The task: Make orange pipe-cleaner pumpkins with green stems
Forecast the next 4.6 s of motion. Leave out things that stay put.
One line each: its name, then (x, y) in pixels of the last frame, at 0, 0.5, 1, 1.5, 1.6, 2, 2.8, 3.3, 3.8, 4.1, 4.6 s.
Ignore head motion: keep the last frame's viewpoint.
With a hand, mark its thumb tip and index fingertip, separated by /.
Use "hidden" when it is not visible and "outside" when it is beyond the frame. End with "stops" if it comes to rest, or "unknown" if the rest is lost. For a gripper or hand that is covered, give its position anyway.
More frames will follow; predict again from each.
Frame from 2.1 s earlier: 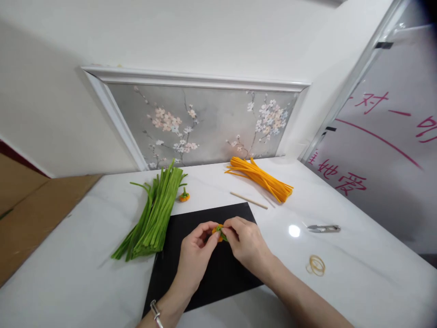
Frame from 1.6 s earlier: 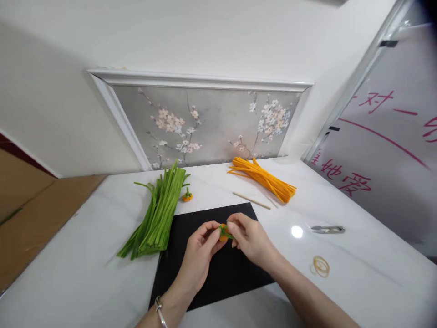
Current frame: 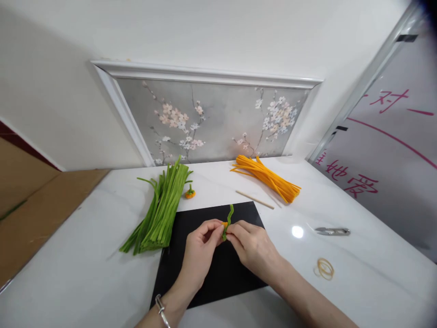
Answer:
orange pipe-cleaner pumpkin with long green stem: (225, 229) (225, 232) (223, 233) (224, 235) (224, 234) (227, 231) (230, 237) (227, 233) (224, 226) (228, 231) (228, 235)
left hand: (224, 227)/(226, 229) (224, 227)/(226, 230) (222, 226)/(225, 229) (222, 227)/(225, 232) (222, 227)/(225, 231) (225, 232)/(229, 230) (232, 238)/(233, 230) (227, 235)/(231, 230) (229, 233)/(226, 219) (234, 239)/(233, 223) (228, 231)/(229, 228)
right hand: (231, 232)/(225, 235) (233, 230)/(226, 236) (231, 233)/(223, 234) (233, 230)/(226, 234) (233, 230)/(226, 234) (235, 228)/(232, 234) (236, 227)/(233, 232) (238, 234)/(233, 241) (234, 232)/(233, 237) (239, 225)/(235, 230) (237, 228)/(234, 234)

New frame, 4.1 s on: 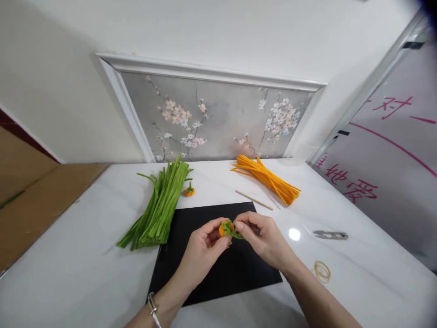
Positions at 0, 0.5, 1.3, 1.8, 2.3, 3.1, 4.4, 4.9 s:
left hand: (232, 238)/(232, 222) (226, 230)/(228, 227) (224, 230)/(224, 231) (224, 230)/(226, 228) (225, 230)/(224, 228) (223, 229)/(222, 220) (223, 231)/(227, 222) (225, 234)/(228, 220)
right hand: (238, 224)/(234, 229) (235, 227)/(232, 233) (230, 232)/(224, 233) (234, 228)/(230, 232) (232, 232)/(225, 233) (231, 231)/(224, 231) (233, 228)/(230, 235) (235, 226)/(230, 228)

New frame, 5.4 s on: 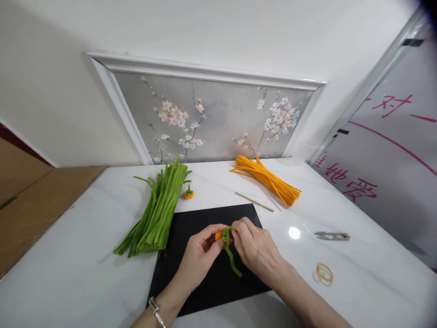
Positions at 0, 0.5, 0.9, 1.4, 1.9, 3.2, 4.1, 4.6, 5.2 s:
orange pipe-cleaner pumpkin with long green stem: (223, 237) (215, 239) (218, 239) (213, 239) (215, 244) (204, 250) (217, 238) (217, 236) (216, 234)
left hand: (226, 239)/(230, 228) (218, 238)/(222, 231) (226, 240)/(228, 240) (220, 238)/(219, 241) (228, 244)/(224, 247) (215, 237)/(212, 246) (221, 239)/(228, 230) (223, 242)/(226, 228) (219, 238)/(221, 225)
right hand: (235, 231)/(232, 235) (243, 231)/(243, 239) (231, 242)/(223, 239) (238, 224)/(233, 223) (246, 216)/(243, 205) (255, 208)/(255, 217) (237, 227)/(232, 229) (233, 237)/(231, 242) (247, 225)/(238, 226)

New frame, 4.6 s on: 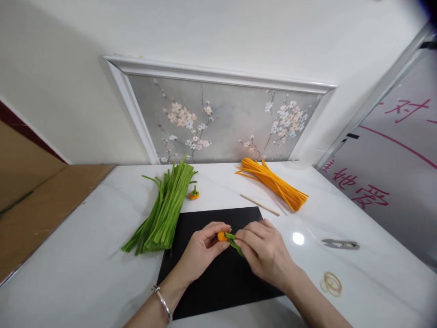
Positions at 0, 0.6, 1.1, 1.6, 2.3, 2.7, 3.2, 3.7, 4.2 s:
orange pipe-cleaner pumpkin with long green stem: (223, 237) (222, 235) (219, 238) (218, 238) (224, 237) (225, 237) (229, 249) (230, 256) (225, 255)
left hand: (229, 243)/(232, 230) (226, 239)/(227, 226) (224, 243)/(220, 237) (226, 240)/(228, 231) (229, 240)/(231, 230) (224, 231)/(231, 226) (233, 238)/(240, 243) (237, 255)/(243, 252) (232, 246)/(237, 249)
right hand: (240, 239)/(237, 244) (253, 227)/(244, 228) (254, 225)/(242, 227) (239, 231)/(235, 237) (240, 233)/(233, 228) (236, 238)/(230, 233) (238, 235)/(232, 238) (242, 235)/(235, 242) (256, 218)/(254, 209)

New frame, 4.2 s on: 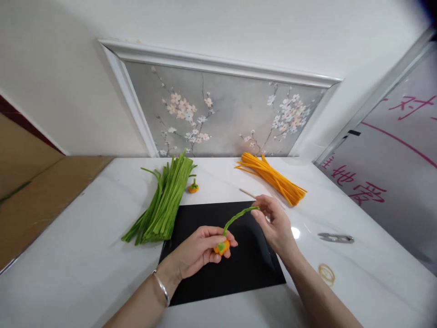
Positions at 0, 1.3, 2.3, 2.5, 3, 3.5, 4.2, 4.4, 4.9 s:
orange pipe-cleaner pumpkin with long green stem: (222, 246) (230, 240) (226, 226) (225, 225) (226, 231) (223, 235) (225, 231) stops
left hand: (229, 238)/(234, 241) (238, 251)/(234, 240) (228, 234)/(228, 227) (228, 233)/(227, 226) (230, 236)/(234, 231) (227, 239)/(230, 241) (228, 236)/(231, 232) (229, 235)/(230, 229) (231, 233)/(231, 230)
right hand: (253, 212)/(252, 203) (233, 225)/(233, 228) (236, 233)/(232, 236) (235, 237)/(229, 239) (238, 228)/(235, 230) (229, 235)/(227, 242) (240, 247)/(226, 260) (253, 221)/(233, 237) (235, 225)/(232, 231)

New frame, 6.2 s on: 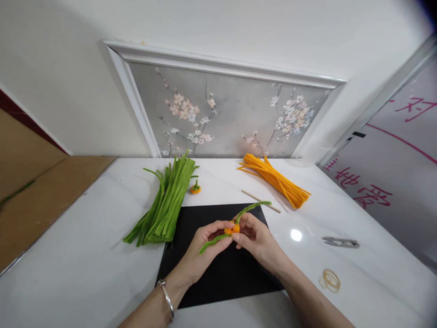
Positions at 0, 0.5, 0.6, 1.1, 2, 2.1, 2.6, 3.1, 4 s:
orange pipe-cleaner pumpkin with long green stem: (232, 230) (232, 231) (233, 231) (234, 230) (234, 236) (232, 238) stops
left hand: (233, 237)/(236, 229) (232, 238)/(237, 229) (232, 237)/(236, 229) (235, 240)/(236, 229) (228, 238)/(231, 224) (228, 233)/(231, 226) (234, 237)/(232, 236) (229, 240)/(233, 239) (232, 237)/(234, 240)
right hand: (232, 234)/(236, 229) (233, 238)/(235, 226) (233, 238)/(235, 226) (234, 237)/(235, 228) (238, 234)/(240, 232) (237, 239)/(238, 237) (234, 238)/(240, 235) (236, 238)/(236, 237) (238, 239)/(232, 242)

